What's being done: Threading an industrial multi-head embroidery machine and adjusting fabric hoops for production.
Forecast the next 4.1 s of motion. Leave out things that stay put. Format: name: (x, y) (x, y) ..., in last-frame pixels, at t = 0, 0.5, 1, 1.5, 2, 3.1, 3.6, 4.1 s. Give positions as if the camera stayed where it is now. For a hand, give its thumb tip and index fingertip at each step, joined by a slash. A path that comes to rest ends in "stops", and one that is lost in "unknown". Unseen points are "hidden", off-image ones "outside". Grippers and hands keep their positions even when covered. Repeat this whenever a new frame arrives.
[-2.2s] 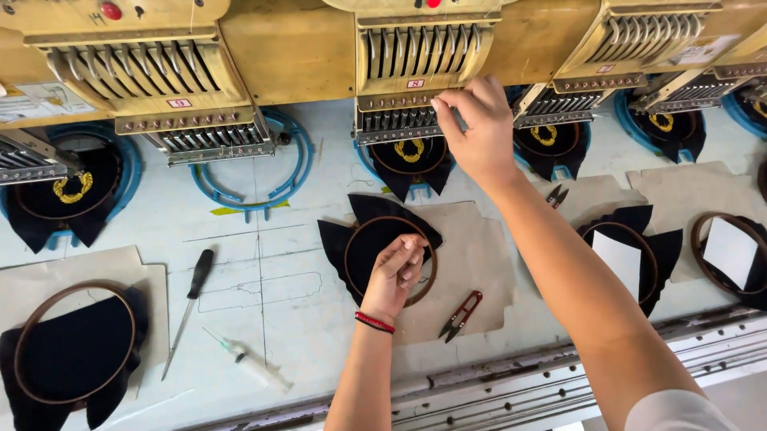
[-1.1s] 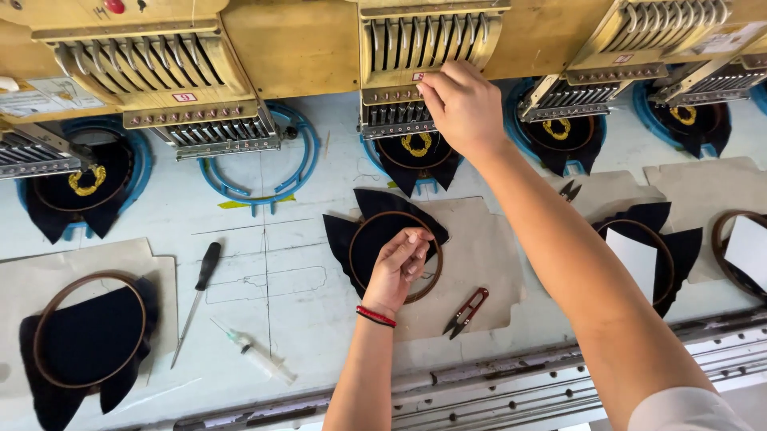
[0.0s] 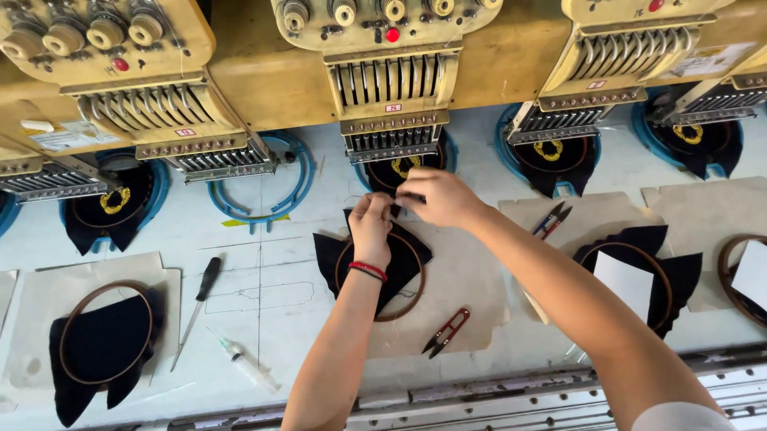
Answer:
thin embroidery thread: (394, 200) (402, 155) (395, 158) (401, 193) (393, 164) stops
left hand: (389, 197)/(392, 201) (390, 163)/(400, 160) (393, 160)/(396, 168) (392, 193)/(398, 195) (387, 168)/(395, 160) (386, 165)/(392, 158) (391, 160)/(395, 158) (382, 162)/(386, 164)
right hand: (399, 196)/(396, 191) (407, 145)/(406, 147) (398, 153)/(400, 155) (408, 190)/(409, 193) (398, 162)/(400, 163) (400, 162)/(400, 162) (400, 158)/(401, 158) (406, 165)/(402, 160)

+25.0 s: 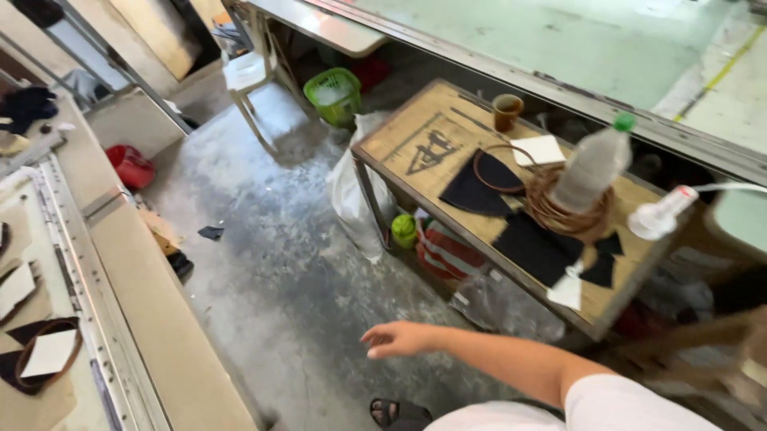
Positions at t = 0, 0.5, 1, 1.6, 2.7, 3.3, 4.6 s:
blue and red thread snips: hidden (269, 336) (232, 271) (192, 280) (227, 330) outside outside
right hand: (370, 352)/(362, 343) (274, 333)/(277, 335) (235, 261)/(237, 265) (199, 274)/(206, 283) (223, 321)/(239, 317) outside outside

